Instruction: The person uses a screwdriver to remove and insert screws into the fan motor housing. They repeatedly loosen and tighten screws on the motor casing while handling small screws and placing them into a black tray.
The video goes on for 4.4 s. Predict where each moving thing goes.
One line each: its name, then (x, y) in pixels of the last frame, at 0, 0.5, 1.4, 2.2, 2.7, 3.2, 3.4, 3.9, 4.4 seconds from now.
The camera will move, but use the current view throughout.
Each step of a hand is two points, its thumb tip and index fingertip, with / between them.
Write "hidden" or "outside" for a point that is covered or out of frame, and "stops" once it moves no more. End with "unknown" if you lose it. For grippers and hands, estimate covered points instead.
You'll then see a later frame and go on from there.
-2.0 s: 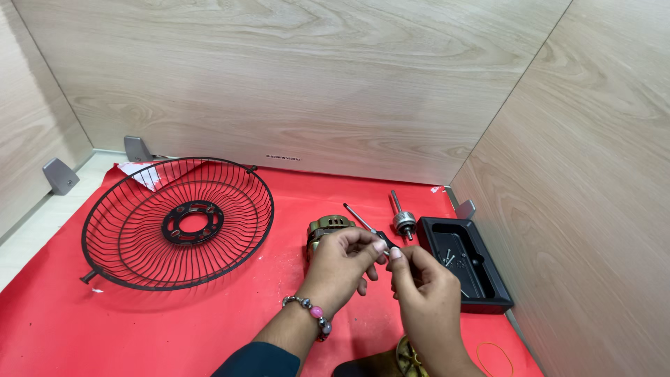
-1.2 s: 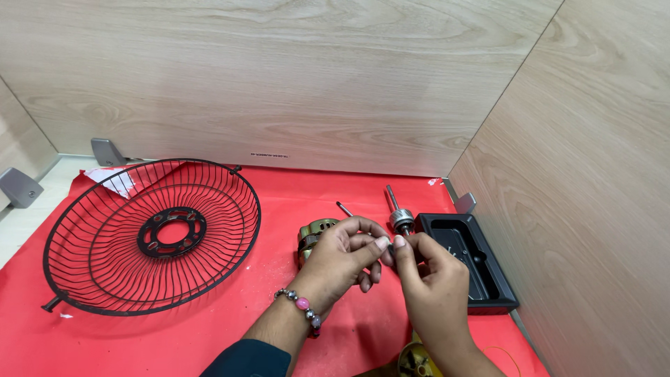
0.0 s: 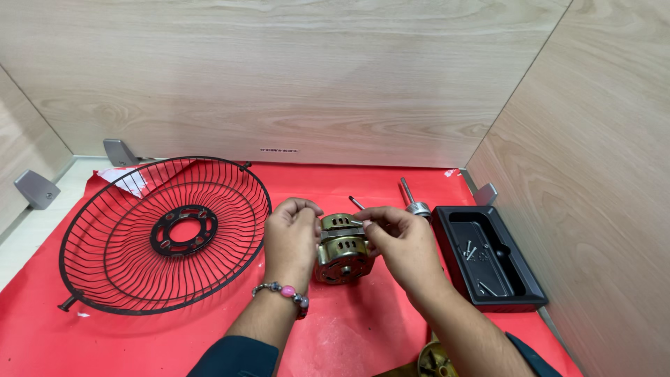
brass fan motor housing: (342, 249) (335, 235) (349, 245) (355, 244) (351, 232) (352, 234) (352, 236) (356, 243) (355, 251)
long silver screw: (358, 222) (366, 236) (369, 249) (370, 246) (368, 244) (367, 247) (367, 245) (369, 245) (371, 261)
left hand: (310, 211)/(319, 211) (324, 222)/(329, 227) (363, 238)/(359, 228) (370, 228)/(357, 232) (369, 227)/(355, 231) (360, 231)/(355, 231) (360, 230)/(356, 228) (360, 238)/(359, 225) (344, 237)/(356, 222)
right hand: (366, 222)/(357, 217) (376, 233)/(365, 229) (375, 253)/(369, 252) (370, 255)/(373, 241) (373, 251)/(373, 246) (367, 251)/(373, 233) (367, 248)/(365, 221) (366, 254)/(367, 235) (372, 259)/(377, 261)

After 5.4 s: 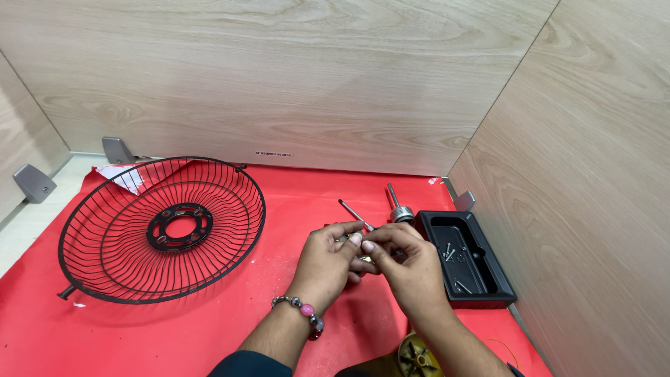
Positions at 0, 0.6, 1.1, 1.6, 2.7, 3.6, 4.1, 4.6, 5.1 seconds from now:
brass fan motor housing: (357, 257) (349, 255) (354, 254) (351, 260) (343, 254) stops
long silver screw: (361, 242) (375, 258) (370, 253) (367, 255) (364, 245) (362, 247) (363, 248) (356, 247) (354, 247)
left hand: (358, 236)/(364, 224) (343, 276)/(360, 222) (353, 268)/(362, 233) (355, 278)/(365, 235) (358, 267)/(358, 228) (360, 268)/(357, 231) (358, 272)/(356, 233) (359, 272)/(354, 230) (358, 269)/(360, 238)
right hand: (366, 246)/(364, 239) (383, 250)/(376, 255) (375, 250)/(370, 252) (370, 247)/(371, 252) (369, 240)/(366, 242) (366, 246)/(365, 243) (367, 248)/(368, 248) (358, 243)/(363, 232) (360, 242)/(365, 243)

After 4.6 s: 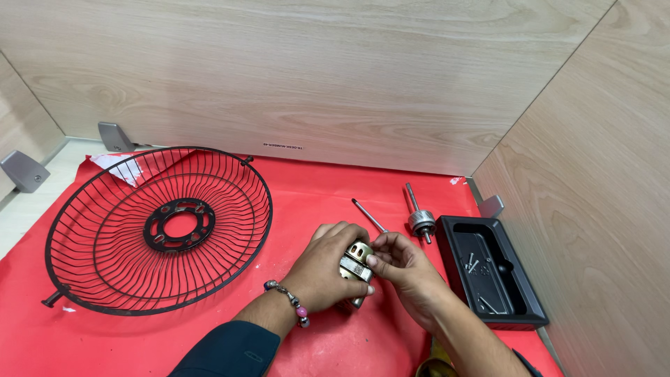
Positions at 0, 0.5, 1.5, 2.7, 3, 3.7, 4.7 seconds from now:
left hand: (368, 294)/(365, 245) (367, 291)/(372, 254) (367, 279)/(371, 254) (361, 283)/(370, 247) (361, 282)/(366, 246) (367, 279)/(357, 241) (365, 270)/(357, 238)
right hand: (369, 259)/(375, 245) (371, 258)/(377, 259) (355, 273)/(353, 265) (351, 269)/(351, 261) (356, 267)/(371, 256) (369, 246)/(374, 248) (343, 246)/(363, 250)

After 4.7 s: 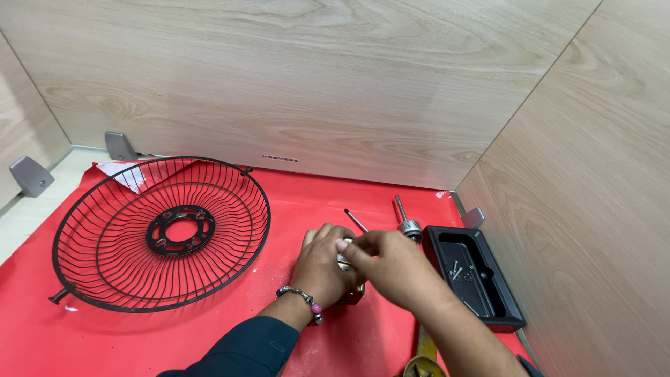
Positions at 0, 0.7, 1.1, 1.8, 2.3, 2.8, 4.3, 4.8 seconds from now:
olive-brown fan blade: (423, 370) (423, 370) (423, 370) (423, 370) (423, 370) (423, 370) outside outside
left hand: (360, 272)/(353, 242) (360, 262)/(354, 234) (362, 270)/(352, 238) (365, 273)/(348, 239) (361, 270)/(344, 236) (356, 268)/(338, 237) (359, 259)/(351, 247) (359, 257)/(350, 244)
right hand: (341, 247)/(358, 252) (346, 250)/(364, 238) (357, 249)/(372, 241) (373, 242)/(382, 223) (374, 251)/(374, 235) (356, 273)/(360, 252) (418, 314)/(429, 299) (379, 367)/(384, 346)

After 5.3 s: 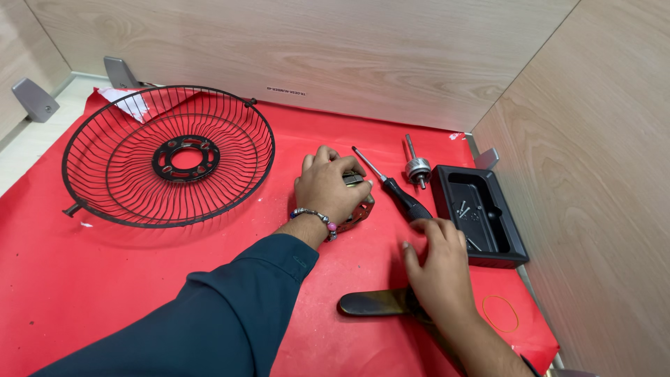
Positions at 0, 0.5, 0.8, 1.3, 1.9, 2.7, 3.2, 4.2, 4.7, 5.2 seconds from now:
black-handled screwdriver: (390, 186) (393, 185) (389, 195) (407, 202) (401, 232) (387, 219) (387, 212) (383, 212) (402, 231) (421, 223)
right hand: (407, 245)/(416, 225) (384, 220)/(398, 181) (386, 212)/(396, 195) (383, 176)/(386, 184) (381, 229)/(388, 195) (383, 228)/(375, 196) (375, 219)/(367, 189) (377, 214)/(362, 183) (373, 216)/(366, 194) (393, 189)/(395, 195)

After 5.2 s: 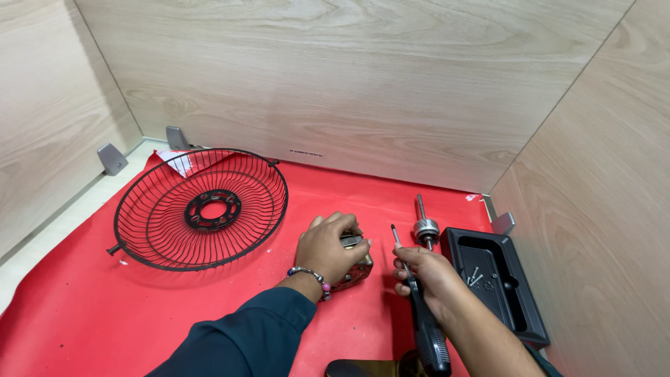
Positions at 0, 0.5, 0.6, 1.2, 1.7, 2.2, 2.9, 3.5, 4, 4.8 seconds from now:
black-handled screwdriver: (415, 287) (396, 299) (390, 298) (403, 309) (397, 317) (398, 321) (394, 312) (397, 314) (396, 318) (392, 316)
left hand: (367, 245)/(355, 237) (363, 250)/(354, 237) (364, 249)/(355, 237) (364, 247)/(357, 235) (366, 248)/(355, 238) (367, 244)/(355, 237) (369, 243)/(357, 239) (366, 242)/(354, 238) (365, 241)/(354, 239) (363, 229)/(351, 235)
right hand: (398, 248)/(401, 254) (406, 266)/(390, 267) (402, 265)/(389, 272) (413, 272)/(394, 279) (380, 308)/(382, 290) (386, 336)/(387, 294) (392, 336)/(391, 290) (392, 310)/(381, 288) (382, 328)/(382, 290) (372, 322)/(377, 286)

